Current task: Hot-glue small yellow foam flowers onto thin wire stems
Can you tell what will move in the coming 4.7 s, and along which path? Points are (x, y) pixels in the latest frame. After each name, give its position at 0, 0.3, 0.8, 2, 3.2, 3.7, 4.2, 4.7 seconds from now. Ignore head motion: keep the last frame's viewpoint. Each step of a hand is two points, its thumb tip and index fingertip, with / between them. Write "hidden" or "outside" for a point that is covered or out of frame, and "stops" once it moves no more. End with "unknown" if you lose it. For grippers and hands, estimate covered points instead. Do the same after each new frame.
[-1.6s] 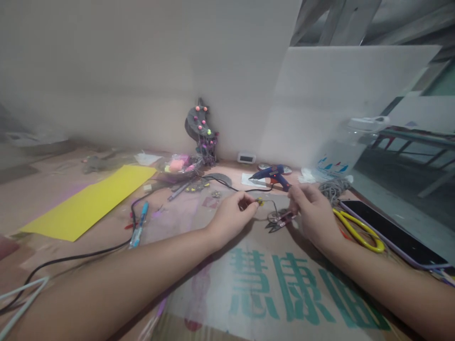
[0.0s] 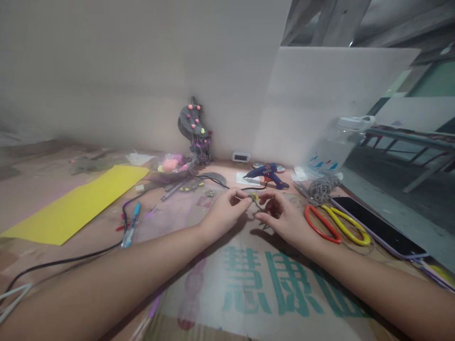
left hand: (251, 200)/(248, 203) (253, 201)/(251, 203) (257, 202)/(252, 204) (256, 204)/(253, 207) (249, 196)/(254, 198) (244, 193)/(241, 208) (252, 200)/(253, 204) (250, 202)/(252, 208)
right hand: (254, 213)/(257, 201) (255, 211)/(256, 211) (257, 210)/(252, 218) (261, 204)/(256, 205) (261, 203)/(258, 208) (261, 203)/(260, 209) (260, 205)/(257, 210) (258, 207)/(256, 212)

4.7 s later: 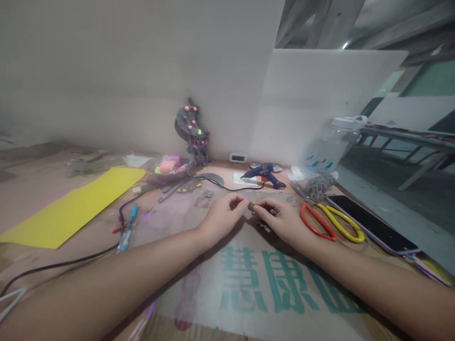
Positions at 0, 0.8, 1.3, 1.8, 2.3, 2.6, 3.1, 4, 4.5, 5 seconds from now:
dark blue hot glue gun: (264, 171) (264, 171) (264, 171) (270, 166) (294, 200) (292, 208) stops
right hand: (254, 206)/(253, 212) (291, 167)/(294, 168) (276, 179)/(275, 172) (265, 174)/(266, 174) (286, 207)/(285, 207) (281, 216)/(284, 214) stops

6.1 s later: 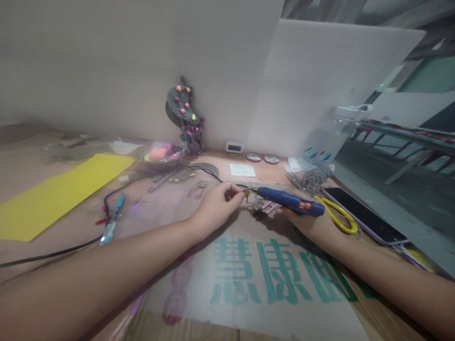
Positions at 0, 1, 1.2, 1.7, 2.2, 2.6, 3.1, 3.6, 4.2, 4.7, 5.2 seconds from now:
dark blue hot glue gun: (289, 201) (289, 200) (289, 201) (289, 201) (289, 199) (303, 173) (262, 162) stops
right hand: (278, 206)/(281, 206) (279, 206)/(279, 205) (279, 206)/(280, 205) (279, 206)/(279, 205) (278, 205)/(281, 202) (290, 179)/(288, 175) (261, 167)/(264, 169) (263, 176)/(263, 174) (259, 193)/(258, 196) (264, 189)/(258, 199) (257, 191)/(252, 192)

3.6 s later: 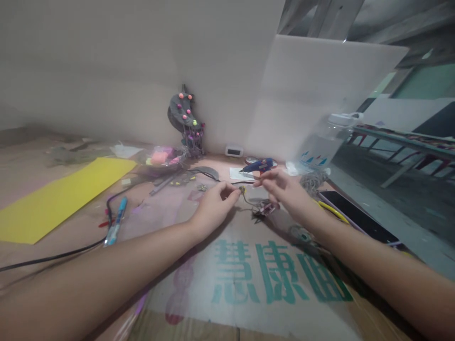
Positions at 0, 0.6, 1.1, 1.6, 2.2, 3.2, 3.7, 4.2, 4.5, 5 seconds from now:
small yellow foam flower with thin gray stem: (242, 189) (245, 193) (246, 195) (244, 192) (245, 193) (248, 196) (248, 199) stops
left hand: (240, 191)/(238, 195) (241, 194)/(239, 198) (242, 196)/(241, 200) (240, 193)/(239, 198) (242, 194)/(240, 198) (243, 196)/(242, 200) (246, 197)/(245, 201) stops
right hand: (262, 181)/(262, 178) (258, 196)/(257, 199) (262, 193)/(256, 202) (256, 194)/(251, 195) (249, 205)/(248, 207) (250, 201)/(245, 199) (250, 202)/(248, 205) (255, 199)/(253, 202) (254, 197)/(254, 200) (252, 195)/(255, 198)

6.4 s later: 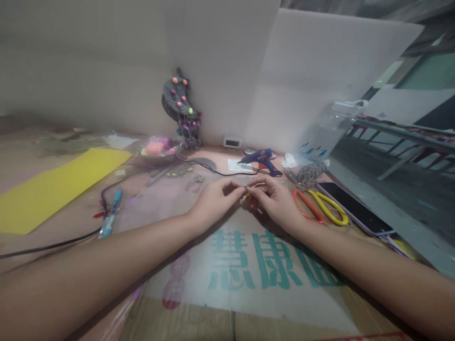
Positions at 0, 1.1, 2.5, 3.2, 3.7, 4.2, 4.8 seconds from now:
left hand: (244, 189)/(245, 194) (244, 189)/(247, 192) (245, 191)/(245, 193) (244, 190)/(245, 194) (244, 187)/(245, 192) (240, 180)/(240, 184) (246, 192)/(246, 196)

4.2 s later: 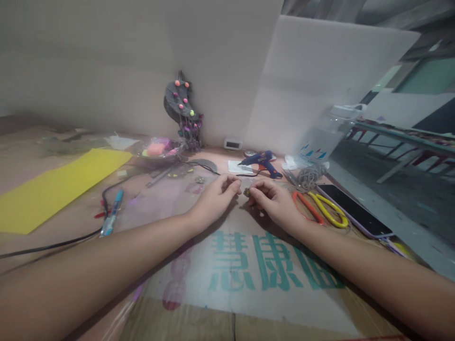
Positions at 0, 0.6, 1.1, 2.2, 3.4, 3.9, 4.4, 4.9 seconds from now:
left hand: (240, 182)/(240, 186) (247, 193)/(247, 198) (246, 192)/(244, 193) (243, 189)/(239, 191) (244, 191)/(240, 194) stops
right hand: (250, 189)/(250, 193) (252, 186)/(251, 193) (249, 191)/(248, 196) (253, 189)/(256, 188) (251, 196)/(253, 198) (268, 191)/(268, 200) (261, 184)/(255, 184) (250, 191)/(248, 195)

